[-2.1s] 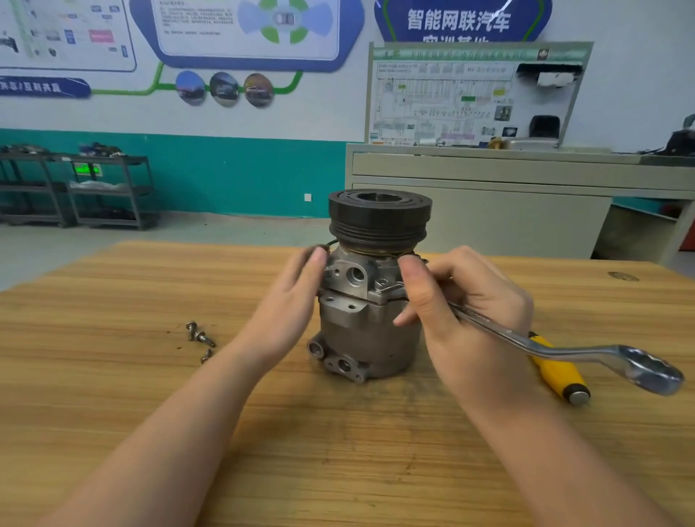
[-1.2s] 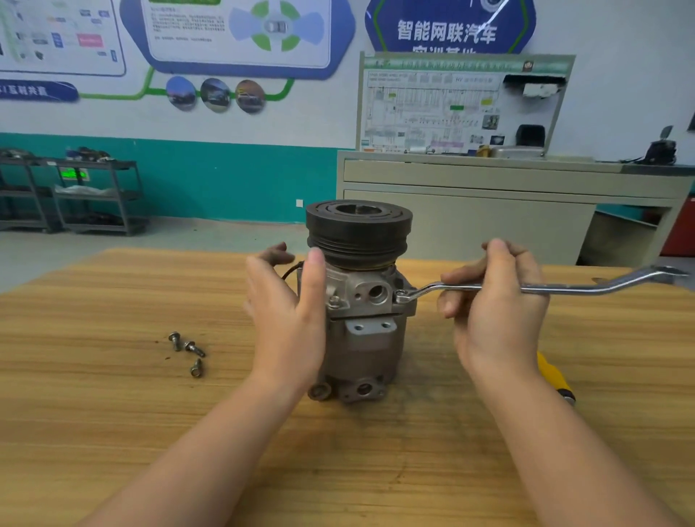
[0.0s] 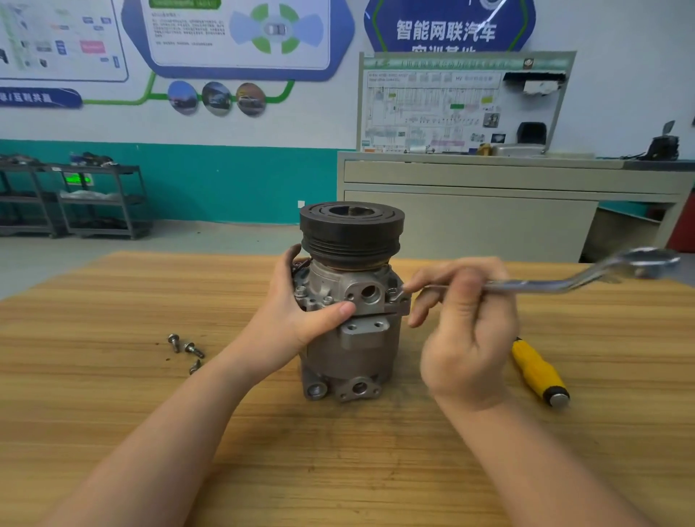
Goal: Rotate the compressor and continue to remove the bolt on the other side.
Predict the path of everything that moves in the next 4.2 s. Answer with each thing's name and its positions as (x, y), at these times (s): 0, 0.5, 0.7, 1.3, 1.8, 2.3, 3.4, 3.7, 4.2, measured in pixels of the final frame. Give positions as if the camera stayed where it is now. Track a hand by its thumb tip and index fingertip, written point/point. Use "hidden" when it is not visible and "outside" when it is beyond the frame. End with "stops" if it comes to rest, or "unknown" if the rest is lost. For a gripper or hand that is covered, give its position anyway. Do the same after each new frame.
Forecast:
silver offset ring wrench: (527, 287) (515, 244) (512, 247) (483, 263) (502, 242) (524, 285) (529, 281) (483, 267) (418, 329)
right hand: (471, 257)/(431, 275) (499, 230)/(480, 244) (460, 234)/(449, 251) (472, 247)/(454, 253) (447, 236)/(436, 251) (472, 258)/(472, 258) (484, 251)/(470, 259) (477, 254)/(467, 258) (380, 285)/(378, 295)

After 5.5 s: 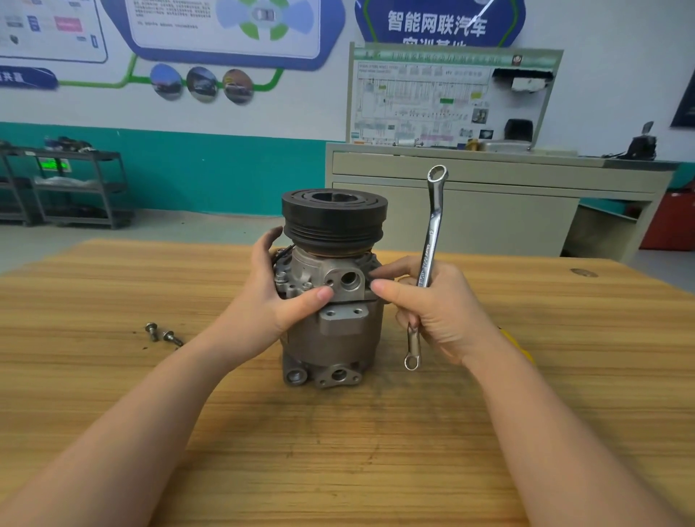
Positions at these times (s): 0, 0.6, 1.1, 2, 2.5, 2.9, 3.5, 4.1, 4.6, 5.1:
silver offset ring wrench: (426, 267) (421, 276) (425, 273) (420, 271) (430, 270) (428, 270) (434, 269) (434, 269) (460, 274) (433, 273)
right hand: (369, 287)/(368, 278) (361, 292)/(368, 282) (370, 280)/(366, 280) (364, 288)/(368, 281) (372, 282)/(369, 277) (377, 282)/(371, 279) (380, 279)/(370, 279) (377, 280)/(372, 280) (460, 214)/(425, 250) (374, 283)/(382, 280)

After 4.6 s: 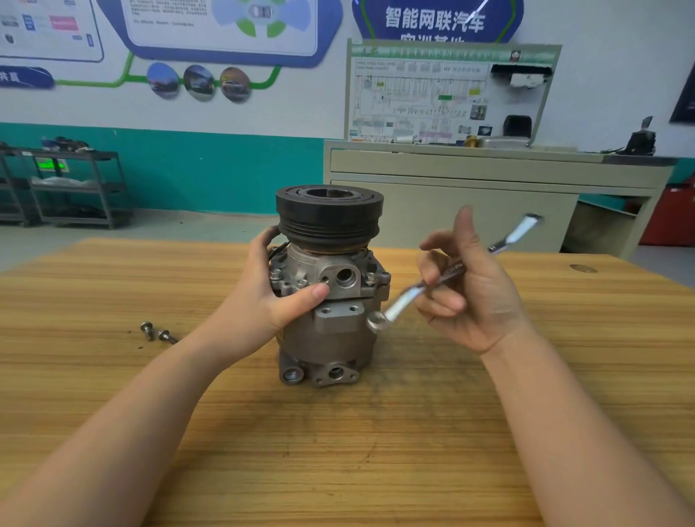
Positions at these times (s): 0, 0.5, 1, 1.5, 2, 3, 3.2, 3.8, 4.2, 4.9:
silver offset ring wrench: (456, 269) (429, 269) (428, 273) (421, 276) (429, 276) stops
right hand: (456, 209)/(421, 245) (370, 280)/(378, 276) (363, 277)/(370, 277) (362, 281)/(368, 278) (367, 280)/(368, 276) (373, 272)/(370, 271) (375, 271)/(372, 272) (367, 273)/(371, 272) (370, 268)/(371, 271) (369, 274)/(370, 274)

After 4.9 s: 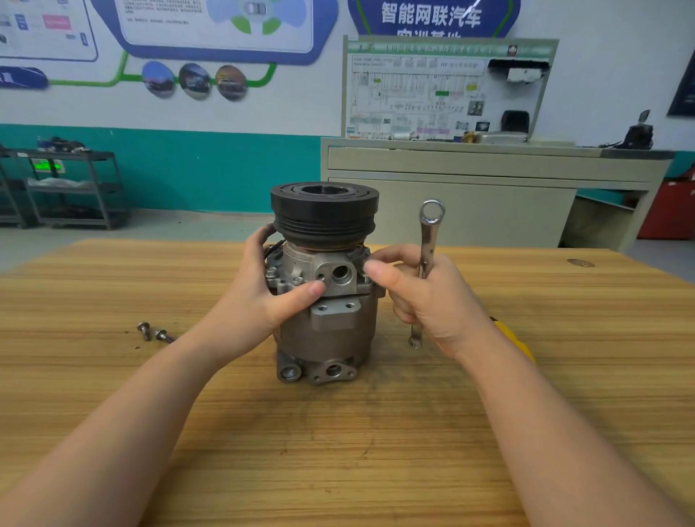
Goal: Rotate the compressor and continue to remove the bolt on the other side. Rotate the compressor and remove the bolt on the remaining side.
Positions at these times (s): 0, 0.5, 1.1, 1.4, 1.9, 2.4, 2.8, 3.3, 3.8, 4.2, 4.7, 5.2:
silver offset ring wrench: (425, 272) (422, 272) (422, 270) (419, 270) (425, 270) (418, 271) (415, 271) (421, 270) (433, 255) (419, 258) (439, 264) (422, 290)
left hand: (321, 286)/(279, 216) (320, 287)/(280, 218) (320, 287)/(279, 218) (320, 287)/(279, 216) (321, 288)/(279, 217) (320, 287)/(280, 217) (321, 288)/(281, 216) (325, 285)/(275, 214) (360, 278)/(346, 247) (363, 285)/(346, 235) (199, 302)/(158, 310) (223, 228)/(233, 223)
right hand: (364, 270)/(366, 270) (365, 269)/(359, 266) (355, 273)/(367, 266) (357, 270)/(365, 268) (365, 261)/(363, 263) (359, 267)/(362, 269) (358, 269)/(363, 266) (363, 267)/(357, 264) (363, 248)/(367, 250) (355, 255)/(355, 257) (449, 223)/(442, 223) (405, 208)/(421, 255)

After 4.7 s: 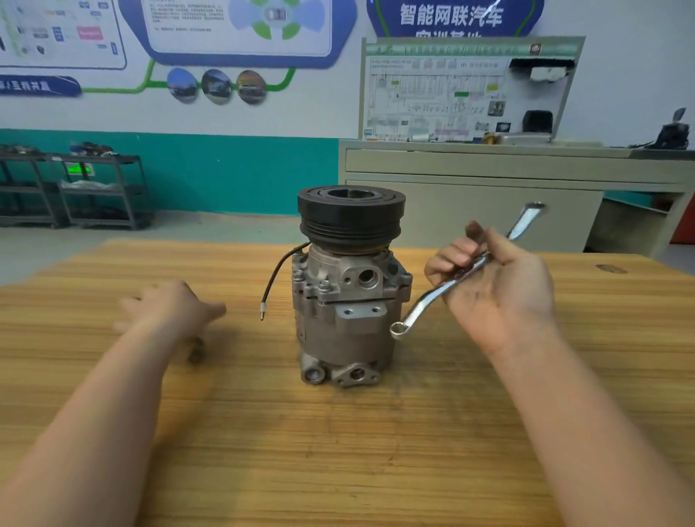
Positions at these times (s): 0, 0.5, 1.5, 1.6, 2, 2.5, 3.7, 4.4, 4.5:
silver offset ring wrench: (467, 269) (450, 296) (501, 245) (513, 240) (528, 247) (506, 271) (466, 264) (425, 290) (391, 303)
left hand: (225, 303)/(185, 309) (251, 231)/(259, 226) (296, 239)/(296, 230) (296, 244)/(299, 238) (295, 249)/(296, 239) (296, 251)/(294, 239) (399, 288)/(407, 266) (280, 238)/(261, 226) (285, 247)/(275, 242)
right hand: (477, 227)/(471, 227) (434, 212)/(450, 259) (517, 210)/(507, 214) (535, 203)/(519, 208) (546, 215)/(528, 241) (457, 242)/(473, 275) (454, 247)/(453, 250) (369, 273)/(382, 266) (365, 278)/(372, 270)

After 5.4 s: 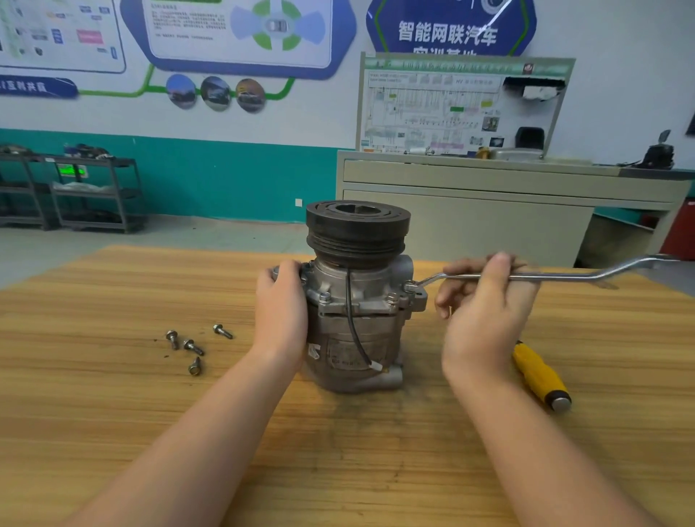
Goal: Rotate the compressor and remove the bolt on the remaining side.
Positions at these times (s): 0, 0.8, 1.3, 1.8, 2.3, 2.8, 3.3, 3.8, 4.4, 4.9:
silver offset ring wrench: (538, 277) (396, 320) (545, 261) (458, 309) (530, 254) (509, 272) (529, 273) (480, 268) (477, 272) (472, 271)
left hand: (289, 264)/(302, 262) (294, 263)/(302, 266) (288, 265)/(302, 264) (288, 263)/(300, 260) (288, 255)/(288, 250) (305, 252)/(296, 248) stops
right hand: (500, 252)/(483, 255) (393, 284)/(388, 289) (528, 243)/(513, 248) (415, 275)/(403, 285) (503, 240)/(491, 248) (443, 260)/(437, 261) (496, 254)/(479, 262) (396, 282)/(414, 284) (404, 279)/(408, 285) (401, 279)/(408, 284)

